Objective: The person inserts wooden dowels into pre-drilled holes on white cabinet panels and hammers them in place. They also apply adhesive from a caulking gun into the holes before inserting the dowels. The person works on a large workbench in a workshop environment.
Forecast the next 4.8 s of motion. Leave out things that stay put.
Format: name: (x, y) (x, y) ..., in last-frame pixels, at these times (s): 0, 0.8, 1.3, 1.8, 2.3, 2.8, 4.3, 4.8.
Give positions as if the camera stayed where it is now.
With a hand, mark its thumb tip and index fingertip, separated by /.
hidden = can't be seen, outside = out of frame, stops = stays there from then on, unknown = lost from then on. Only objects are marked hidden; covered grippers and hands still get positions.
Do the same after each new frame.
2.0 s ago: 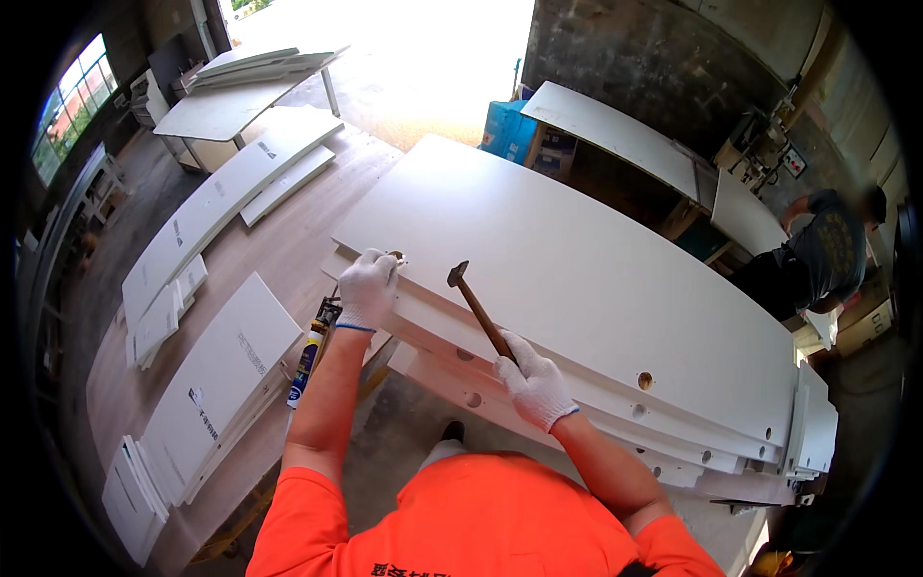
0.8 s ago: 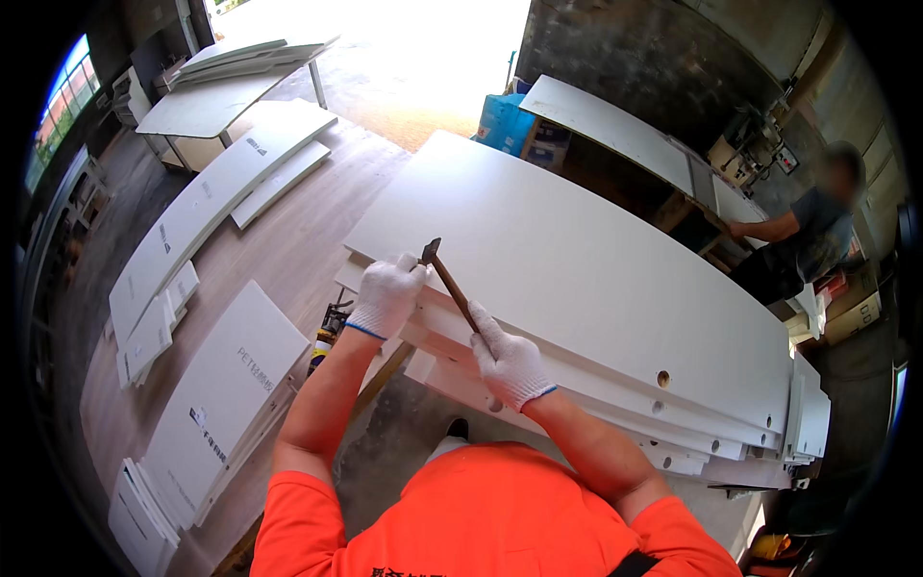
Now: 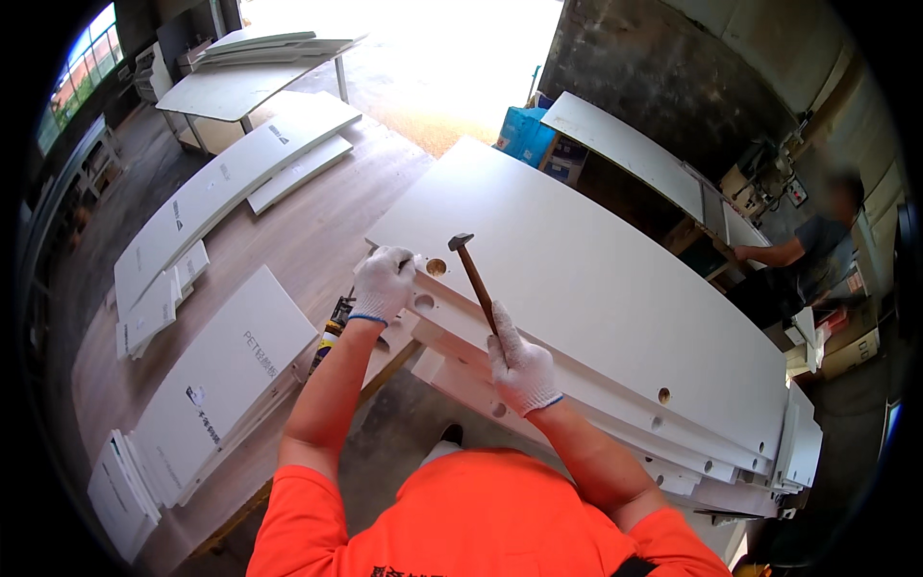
wooden-handled hammer: (479, 288) (459, 291) (455, 295) (541, 345) (754, 429) (754, 449) (707, 498) (707, 498)
long white cabinet panel with three holes: (609, 291) (609, 291) (609, 291) (633, 316) (644, 333) (633, 347) (625, 321) (625, 321)
left hand: (413, 259)/(410, 258) (423, 260)/(418, 260) (383, 242)/(379, 240) (349, 210)/(350, 214) (312, 214)/(314, 224) (332, 228)/(326, 229) (659, 522)/(656, 513) (491, 501)/(496, 505)
right hand: (491, 340)/(497, 302) (471, 325)/(476, 289) (466, 325)/(473, 291) (549, 373)/(556, 382) (745, 438)/(745, 448) (747, 461)/(745, 471) (671, 516)/(666, 510) (638, 512)/(634, 504)

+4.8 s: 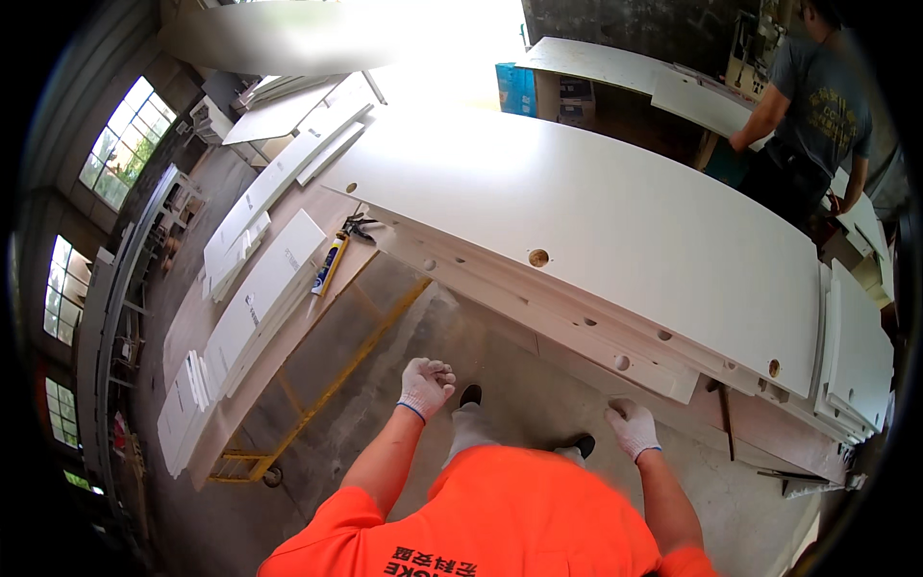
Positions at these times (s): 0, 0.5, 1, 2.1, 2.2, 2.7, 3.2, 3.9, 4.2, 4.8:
yellow and black caulking gun: (335, 254) (343, 250) (337, 298) (365, 222) (361, 217) (343, 198) (354, 212) (539, 401) (572, 384) (654, 422)
left hand: (428, 359)/(432, 364) (346, 275)/(333, 271) (344, 325)/(338, 328) (368, 214)/(359, 189) (365, 211)/(355, 186) (357, 203)/(346, 179) (372, 219)/(363, 191) (551, 361)/(565, 333) (569, 349)/(580, 317) (622, 385)/(648, 356)
right hand: (608, 412)/(612, 406) (508, 426)/(523, 427) (475, 396)/(494, 393) (391, 303)/(396, 284) (387, 292)/(392, 276) (346, 253)/(361, 246) (337, 266)/(394, 267) (504, 508)/(519, 501) (550, 501)/(564, 492) (650, 526)/(640, 504)

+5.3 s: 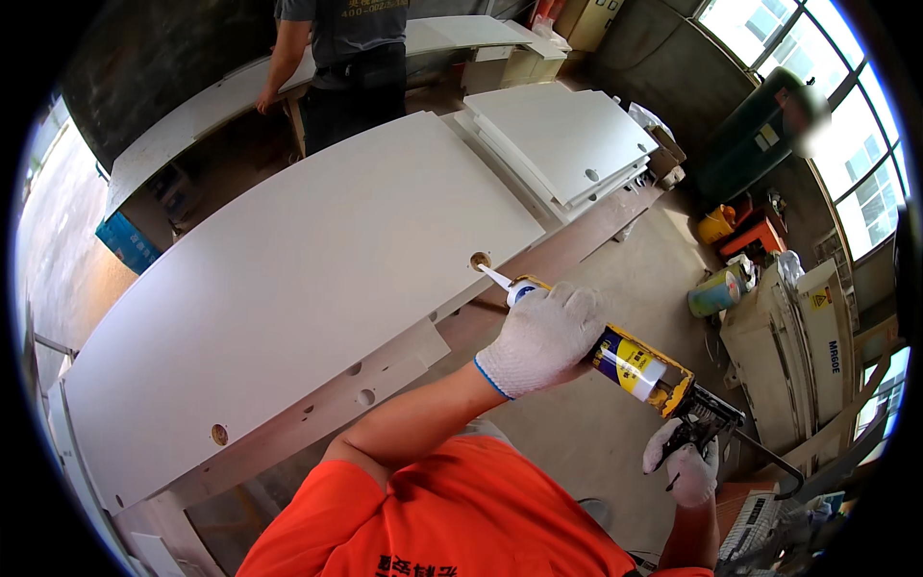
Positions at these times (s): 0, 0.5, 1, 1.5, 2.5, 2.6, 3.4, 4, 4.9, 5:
yellow and black caulking gun: (642, 372) (647, 297) (707, 262) (590, 150) (584, 141) stops
left hand: (585, 352)/(594, 320) (584, 302)/(590, 266) (647, 260)/(657, 221) (474, 377)/(472, 365) (418, 421)/(422, 404) (415, 423)/(419, 406) (446, 408)/(451, 393) (459, 353)/(461, 344) (425, 316)/(409, 319) (427, 315)/(410, 316)
right hand: (684, 440)/(665, 435) (722, 341)/(687, 347) (762, 320)/(716, 323) (606, 197)/(614, 176) (447, 312)/(448, 298) (446, 306)/(447, 292) (482, 284)/(474, 273) (482, 282)/(474, 273) (419, 302)/(411, 296) (420, 306)/(413, 299)

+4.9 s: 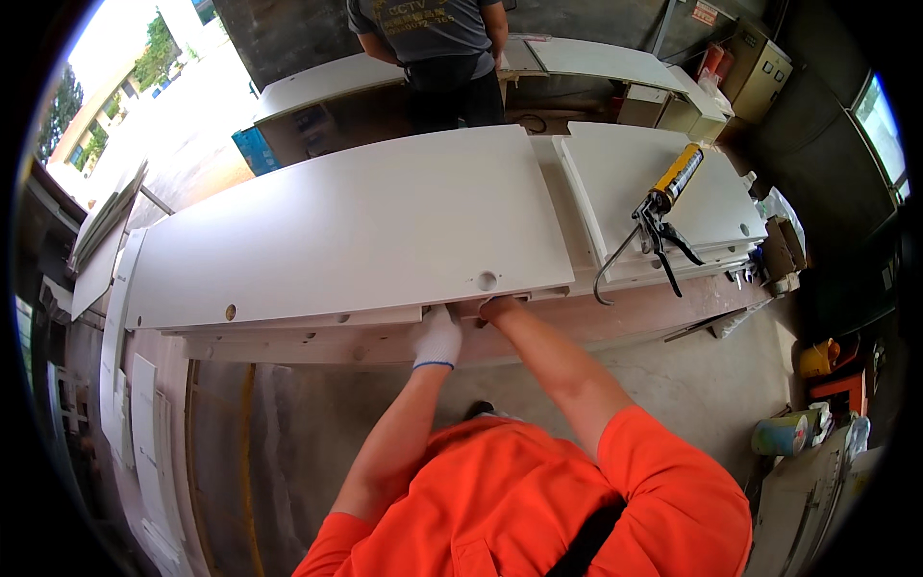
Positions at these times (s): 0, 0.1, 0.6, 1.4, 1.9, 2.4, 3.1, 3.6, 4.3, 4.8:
long white cabinet panel with three holes: (303, 234) (303, 234) (303, 234) (303, 234) (303, 234) (303, 234) (303, 234) (288, 229) (296, 208) (387, 232)
round white plastic cup insert: hidden hidden hidden (228, 307) (235, 304) (232, 304) (235, 304) (364, 309) stops
round white plastic cup insert: hidden hidden hidden (171, 354) (139, 317) (142, 315) (147, 312) (139, 312) hidden hidden
left hand: (451, 311)/(440, 308) (452, 311)/(440, 305) (458, 320)/(450, 311) (177, 352)/(178, 350) (146, 314)/(145, 320) (148, 313)/(148, 315) (158, 331)/(149, 309) (202, 327)/(195, 302) (183, 285)/(181, 269) (254, 388)/(253, 379)
right hand: (445, 294)/(446, 288) (444, 298)/(447, 291) (486, 310)/(486, 293) (247, 311)/(242, 309) (250, 325)/(247, 311) (248, 329)/(242, 309) (254, 339)/(246, 312) (493, 308)/(494, 281) (502, 233)/(501, 220) (460, 387)/(468, 376)

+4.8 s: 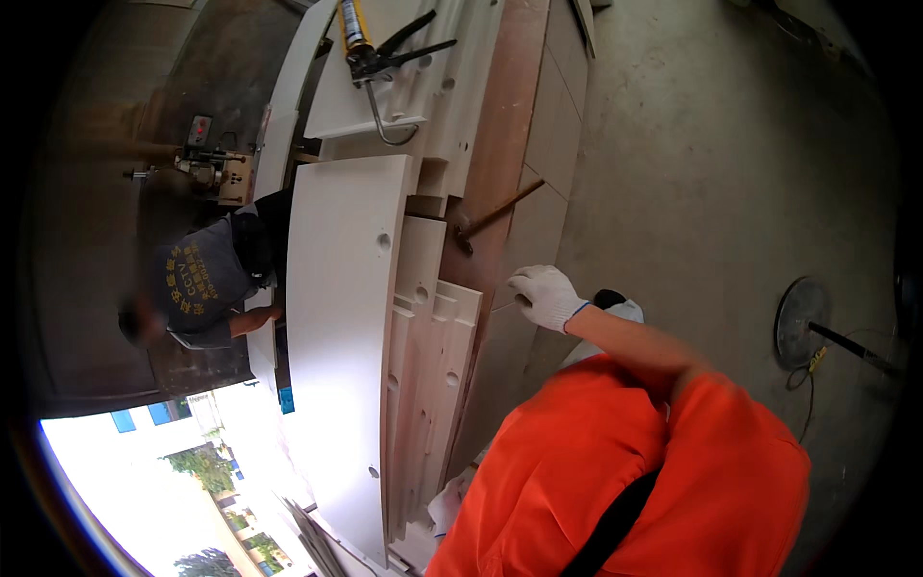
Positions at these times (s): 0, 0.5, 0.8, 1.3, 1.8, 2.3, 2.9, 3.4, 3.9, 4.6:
left hand: (460, 487)/(456, 484) (465, 483)/(468, 488) (482, 489)/(487, 494) (512, 469)/(516, 467) (497, 411)/(503, 411) (489, 401)/(495, 401) (486, 401)/(491, 401) (487, 406)/(491, 404) (493, 424)/(496, 421) (493, 464)/(497, 460)
right hand: (517, 298)/(508, 286) (550, 311)/(549, 301) (529, 319)/(528, 308) (375, 263)/(371, 247) (393, 260)/(388, 249) (390, 264)/(385, 256) (393, 267)/(388, 261) (389, 266)/(384, 262) (413, 282)/(399, 272) (388, 273)/(385, 268)

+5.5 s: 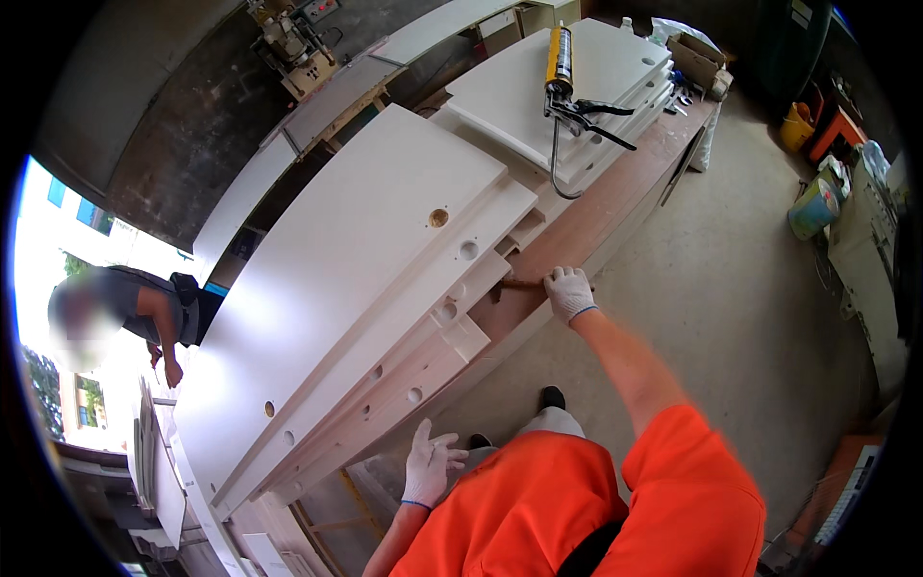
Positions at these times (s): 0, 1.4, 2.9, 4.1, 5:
wooden-handled hammer: (534, 284) (462, 246) (499, 278) (517, 258) (515, 261)
long white cabinet panel with three holes: (288, 303) (275, 360) (298, 347) stops
left hand: (439, 444)/(424, 419) (321, 431)/(301, 421) (481, 345)/(477, 327) (476, 244)/(474, 248) (470, 250)/(470, 251)
right hand: (555, 290)/(553, 281) (497, 255)/(502, 232) (486, 324)/(493, 329) (557, 305)/(540, 259) (561, 299)/(543, 256)

